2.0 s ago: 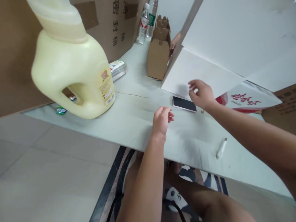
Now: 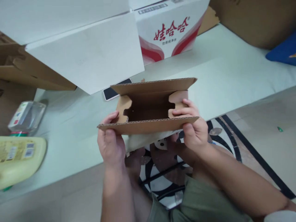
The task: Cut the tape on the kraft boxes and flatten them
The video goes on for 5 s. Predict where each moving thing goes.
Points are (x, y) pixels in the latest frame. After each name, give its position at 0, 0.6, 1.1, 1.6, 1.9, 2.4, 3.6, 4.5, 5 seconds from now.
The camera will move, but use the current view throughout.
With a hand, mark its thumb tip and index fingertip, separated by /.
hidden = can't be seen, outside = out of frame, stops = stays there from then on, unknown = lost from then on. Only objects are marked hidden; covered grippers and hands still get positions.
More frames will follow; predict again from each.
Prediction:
kraft cardboard box: (149, 110) (152, 114) (157, 115) (157, 122) (158, 119) (136, 106) (148, 114) (153, 115) (157, 115)
white utility knife: (174, 105) (174, 105) (174, 105) (174, 105) (174, 105) (174, 105) (174, 105) (188, 96) (195, 145)
left hand: (106, 127)/(114, 115) (117, 140)/(120, 132) (127, 141)/(110, 122) (127, 144)/(105, 120) (128, 141)/(128, 124) (97, 137)/(101, 122) (131, 134)/(128, 118) (139, 144)/(145, 127) (157, 147)/(158, 126)
right hand: (183, 125)/(172, 119) (196, 117)/(193, 102) (186, 117)/(196, 92) (189, 118)/(194, 93) (188, 116)/(183, 112) (182, 110)/(173, 102) (168, 148)/(158, 141) (179, 114)/(179, 101) (180, 156)/(181, 146)

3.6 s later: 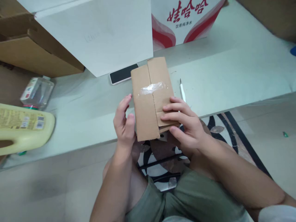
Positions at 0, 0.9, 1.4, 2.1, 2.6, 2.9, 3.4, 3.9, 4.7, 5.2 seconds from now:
kraft cardboard box: (153, 99) (146, 104) (149, 104) (152, 102) (157, 102) (158, 102) (157, 102) (141, 94) (146, 97) (154, 100)
white utility knife: (182, 91) (194, 83) (190, 125) (181, 115) (184, 116) (193, 123) (226, 99) (191, 92) (194, 91) (194, 91)
left hand: (134, 114)/(133, 98) (142, 122)/(149, 108) (159, 127)/(162, 108) (160, 126)/(164, 107) (160, 126)/(164, 107) (161, 126)/(165, 108) (154, 125)/(158, 108) (109, 111)/(124, 100) (119, 106)/(119, 104) (121, 108)/(122, 104)
right hand: (170, 129)/(160, 122) (183, 100)/(186, 87) (182, 131)/(184, 124) (179, 114)/(178, 116) (183, 113)/(181, 117) (189, 119)/(189, 122) (217, 107)/(206, 102) (182, 99)/(179, 102) (174, 109)/(179, 94) (199, 93)/(194, 96)

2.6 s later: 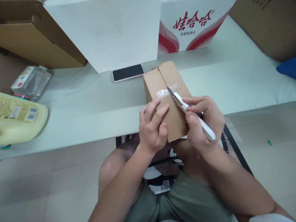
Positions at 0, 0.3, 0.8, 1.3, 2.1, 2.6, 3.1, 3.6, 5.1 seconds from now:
kraft cardboard box: (167, 99) (168, 99) (168, 98) (151, 91) (155, 95) (161, 98) (153, 115) (144, 105) outside
white utility knife: (191, 113) (199, 122) (229, 101) (194, 95) (194, 102) stops
left hand: (165, 124)/(169, 106) (165, 124)/(170, 107) (159, 122)/(163, 106) (113, 106)/(128, 97) (122, 102)/(122, 101) (124, 105)/(125, 101) unknown
right hand: (188, 112)/(186, 116) (194, 118)/(193, 121) (221, 108)/(209, 104) (184, 101)/(180, 104) (177, 109)/(182, 96) (202, 96)/(196, 99) (202, 100)/(195, 103) (205, 93)/(197, 98) (233, 49)/(239, 44)

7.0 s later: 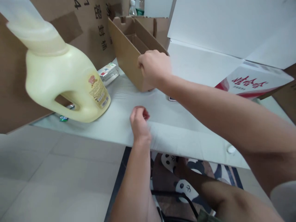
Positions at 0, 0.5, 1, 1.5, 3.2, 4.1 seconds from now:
kraft cardboard box: (136, 54) (175, 89) (227, 137) (213, 133) (192, 112) (223, 128)
left hand: (143, 108)/(144, 111) (163, 109)/(167, 102) (226, 131)/(222, 127) (224, 133)/(203, 126) (181, 116)/(179, 121) unknown

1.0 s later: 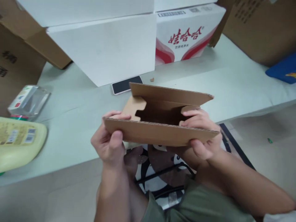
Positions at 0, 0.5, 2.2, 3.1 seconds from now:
kraft cardboard box: (160, 117) (157, 117) (136, 102) (162, 109)
left hand: (119, 127)/(125, 121) (129, 126)/(118, 124) (108, 119)/(118, 121) unknown
right hand: (187, 139)/(182, 131) (197, 127)/(197, 111) (178, 134)/(172, 103) (192, 127)/(175, 108)

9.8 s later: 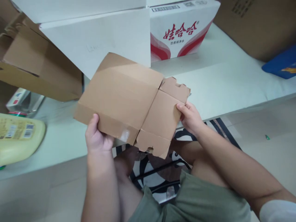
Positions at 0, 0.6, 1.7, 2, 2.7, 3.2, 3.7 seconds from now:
kraft cardboard box: (132, 104) (219, 63) (212, 38) stops
kraft cardboard box: (43, 65) (43, 65) (43, 65) (43, 65) (102, 94) (122, 115) (133, 108)
left hand: (86, 111)/(95, 104) (97, 112)/(111, 112) (74, 113)/(84, 115) (58, 120)/(67, 121) (14, 146)/(22, 140) (35, 143)/(61, 133) (102, 131)/(67, 117)
right hand: (174, 104)/(174, 107) (214, 93)/(217, 98) (159, 93)/(158, 90) (87, 92)/(78, 87) (89, 102)/(85, 108) (143, 143)/(135, 125) (159, 121)/(164, 97)

